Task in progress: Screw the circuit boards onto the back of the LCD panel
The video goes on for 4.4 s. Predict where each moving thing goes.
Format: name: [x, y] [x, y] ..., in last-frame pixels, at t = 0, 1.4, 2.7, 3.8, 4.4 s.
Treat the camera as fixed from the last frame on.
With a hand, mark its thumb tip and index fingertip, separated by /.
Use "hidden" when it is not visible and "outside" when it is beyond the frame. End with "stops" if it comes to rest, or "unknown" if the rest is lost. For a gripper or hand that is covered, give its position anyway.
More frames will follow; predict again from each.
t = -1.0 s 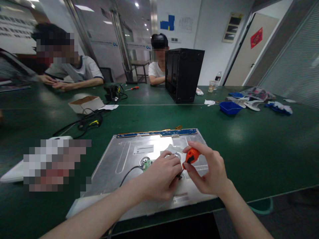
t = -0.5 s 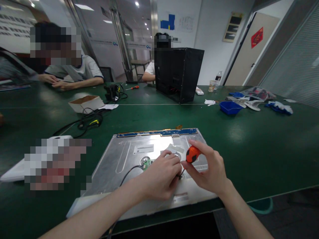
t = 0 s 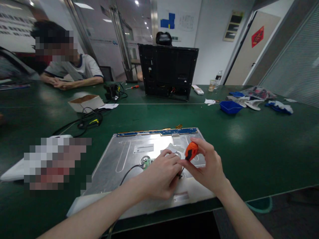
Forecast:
orange and black screwdriver: [190, 154] [191, 157] [188, 156] [195, 160] [192, 159]
right hand: [182, 161]/[190, 140] [186, 162]/[191, 146] [187, 162]/[186, 142] [191, 166]/[194, 148] [192, 165]/[191, 147]

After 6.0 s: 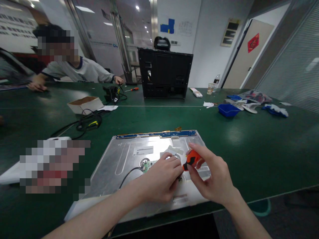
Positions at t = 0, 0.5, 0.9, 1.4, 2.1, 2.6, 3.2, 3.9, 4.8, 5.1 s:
right hand: [192, 166]/[189, 146] [192, 168]/[188, 147] [187, 166]/[190, 149] [189, 164]/[193, 148] [186, 163]/[195, 145] [187, 166]/[190, 149] [188, 166]/[191, 150] [186, 165]/[193, 149] [187, 167]/[193, 150] [191, 168]/[192, 150]

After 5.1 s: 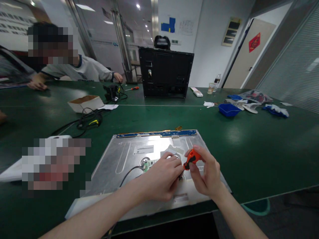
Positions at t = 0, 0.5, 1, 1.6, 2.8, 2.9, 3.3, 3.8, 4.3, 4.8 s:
right hand: [191, 167]/[193, 149] [189, 166]/[194, 151] [191, 167]/[195, 147] [192, 169]/[192, 149] [189, 167]/[195, 149] [189, 167]/[194, 150] [189, 166]/[195, 150] [188, 167]/[196, 150] [186, 162]/[190, 145] [184, 162]/[190, 146]

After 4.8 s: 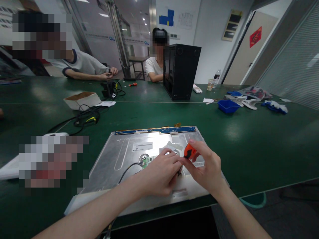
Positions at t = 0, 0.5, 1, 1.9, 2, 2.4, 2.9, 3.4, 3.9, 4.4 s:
right hand: [182, 158]/[188, 142] [185, 158]/[192, 137] [190, 158]/[189, 141] [186, 160]/[195, 142] [188, 158]/[196, 142] [193, 156]/[190, 140] [190, 156]/[191, 142] [188, 158]/[196, 142] [190, 159]/[195, 143] [191, 159]/[194, 143]

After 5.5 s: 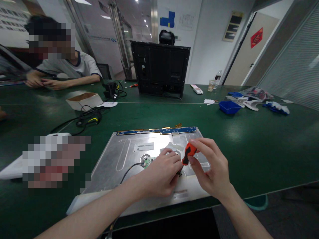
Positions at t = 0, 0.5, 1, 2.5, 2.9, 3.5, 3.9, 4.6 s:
right hand: [193, 158]/[190, 143] [190, 162]/[200, 146] [189, 161]/[198, 145] [191, 159]/[192, 142] [192, 159]/[194, 143] [191, 160]/[198, 143] [191, 160]/[192, 143] [192, 159]/[192, 144]

